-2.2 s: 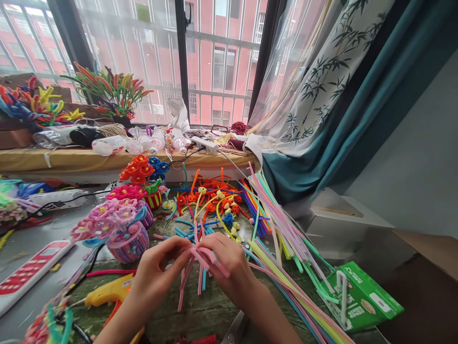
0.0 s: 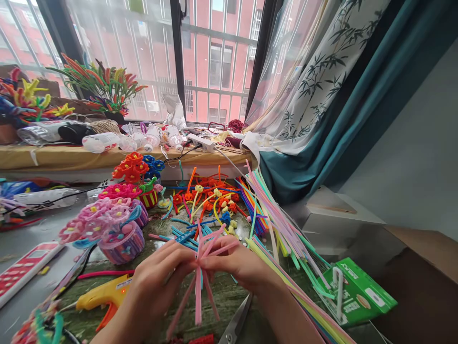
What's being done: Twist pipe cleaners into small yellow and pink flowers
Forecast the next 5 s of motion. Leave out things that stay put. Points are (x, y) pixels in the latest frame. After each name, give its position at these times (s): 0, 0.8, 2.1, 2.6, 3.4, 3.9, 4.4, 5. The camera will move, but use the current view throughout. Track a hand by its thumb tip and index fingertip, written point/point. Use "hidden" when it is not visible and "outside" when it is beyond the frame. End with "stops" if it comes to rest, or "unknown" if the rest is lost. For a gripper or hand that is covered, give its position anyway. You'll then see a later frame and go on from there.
pink pipe cleaner flower: (199, 262) (193, 251) (196, 246) (192, 248) (197, 255) (198, 249) (197, 246) (194, 247)
left hand: (191, 261)/(196, 271) (190, 252)/(188, 252) (194, 254)/(192, 260) (189, 252)/(189, 255) (195, 264)/(187, 283) (192, 255)/(186, 272) (193, 252)/(190, 264) (191, 253)/(194, 259)
right hand: (198, 266)/(200, 270) (199, 245)/(192, 264) (196, 244)/(196, 251) (192, 249)/(195, 244) (197, 252)/(194, 261) (200, 243)/(198, 249) (193, 251)/(198, 249) (194, 249)/(191, 251)

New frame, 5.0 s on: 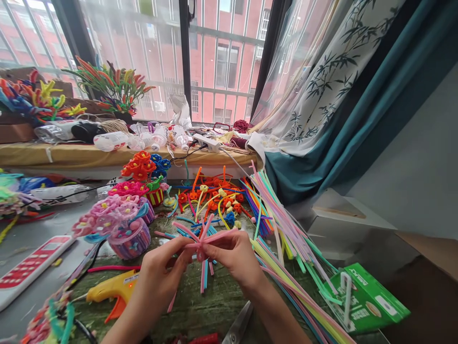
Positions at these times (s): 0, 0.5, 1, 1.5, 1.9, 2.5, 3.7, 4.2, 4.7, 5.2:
left hand: (197, 251)/(199, 257) (196, 248)/(196, 251) (196, 250)/(195, 256) (197, 252)/(197, 260) (196, 251)/(192, 255) (192, 253)/(190, 257) (198, 247)/(189, 265) (200, 247)/(194, 262) (201, 248)/(193, 266) (190, 258)/(200, 266)
right hand: (201, 247)/(197, 249) (196, 254)/(199, 251) (194, 256)/(193, 265) (197, 258)/(198, 262) (199, 251)/(200, 252) (199, 254)/(196, 255) (198, 249)/(195, 257) (196, 253)/(196, 257) (197, 253)/(196, 264) (199, 260)/(199, 263)

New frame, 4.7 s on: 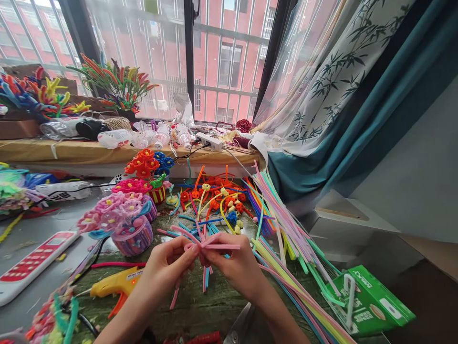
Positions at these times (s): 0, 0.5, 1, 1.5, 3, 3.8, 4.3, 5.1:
pink pipe cleaner flower: (201, 247) (204, 253) (204, 247) (202, 245) (199, 251) (200, 257) (204, 273) (203, 255)
left hand: (204, 246)/(196, 263) (193, 255)/(204, 264) (194, 250)/(197, 248) (200, 248)/(201, 251) (203, 250)/(200, 261) (194, 258)/(195, 271) (199, 269)/(193, 284) (200, 253)/(198, 251)
right hand: (200, 251)/(200, 262) (202, 258)/(202, 261) (205, 246)/(203, 251) (204, 251)/(200, 256) (207, 258)/(194, 253) (195, 261)/(199, 266) (201, 270)/(202, 272) (203, 258)/(199, 261)

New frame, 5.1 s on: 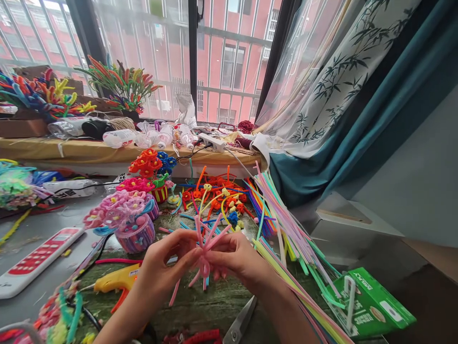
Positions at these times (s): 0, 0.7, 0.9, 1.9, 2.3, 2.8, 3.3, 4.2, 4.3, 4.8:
pink pipe cleaner flower: (204, 253) (208, 243) (201, 245) (201, 239) (203, 243) (210, 248) (207, 247) (206, 243) stops
left hand: (201, 251)/(199, 249) (198, 257)/(205, 245) (196, 258)/(205, 249) (200, 247)/(202, 237) (193, 247)/(204, 244) (195, 259)/(212, 253) (193, 258)/(210, 250) (195, 250)/(200, 249) (194, 248)/(200, 249) (200, 256)/(207, 255)
right hand: (204, 255)/(200, 259) (211, 244)/(217, 236) (204, 254)/(218, 245) (200, 246)/(202, 245) (209, 240)/(214, 246) (216, 233)/(212, 230) (212, 237)/(209, 223) (208, 245)/(206, 247) (206, 244)/(206, 247) (210, 238)/(207, 246)

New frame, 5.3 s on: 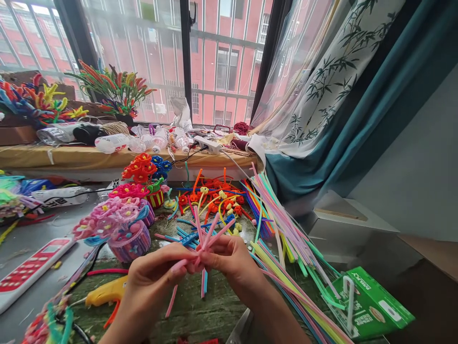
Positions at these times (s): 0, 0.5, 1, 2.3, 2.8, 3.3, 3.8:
pink pipe cleaner flower: (200, 255) (199, 255) (197, 251) (199, 245) (196, 251) (197, 254) (192, 257)
left hand: (191, 268)/(196, 263) (201, 265)/(185, 281) (196, 255)/(184, 269) (197, 249)/(197, 257) (192, 252)/(191, 255) (194, 255)/(193, 258) (191, 247)/(189, 250)
right hand: (199, 258)/(197, 256) (202, 255)/(198, 258) (202, 255)/(200, 253) (196, 255)/(203, 237) (195, 255)/(197, 258) (200, 256)/(195, 263) (196, 256)/(192, 257)

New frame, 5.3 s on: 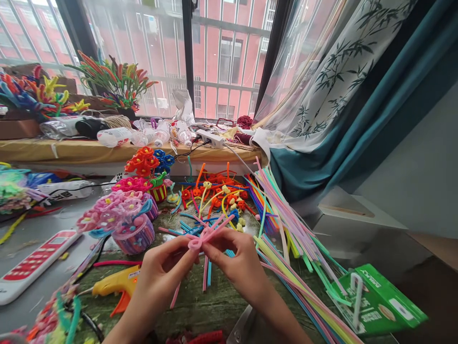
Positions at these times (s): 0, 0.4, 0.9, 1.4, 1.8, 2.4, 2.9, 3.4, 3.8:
pink pipe cleaner flower: (200, 242) (201, 245) (200, 247) (199, 250) (202, 253) (203, 247) (223, 338) (223, 338) (190, 235)
left hand: (204, 251)/(205, 248) (205, 252)/(208, 251) (205, 249)/(208, 253) (202, 252)/(204, 261) (203, 259)/(202, 268) (207, 256)/(203, 261) (207, 251)/(209, 255) (208, 313)/(206, 335) (195, 248)/(196, 250)
right hand: (199, 248)/(198, 247) (200, 248)/(200, 251) (200, 249)/(200, 251) (201, 253)/(200, 252) (201, 253)/(200, 257) (206, 241)/(203, 242) (206, 235)/(205, 244) (229, 223)/(226, 226) (223, 221)/(216, 232)

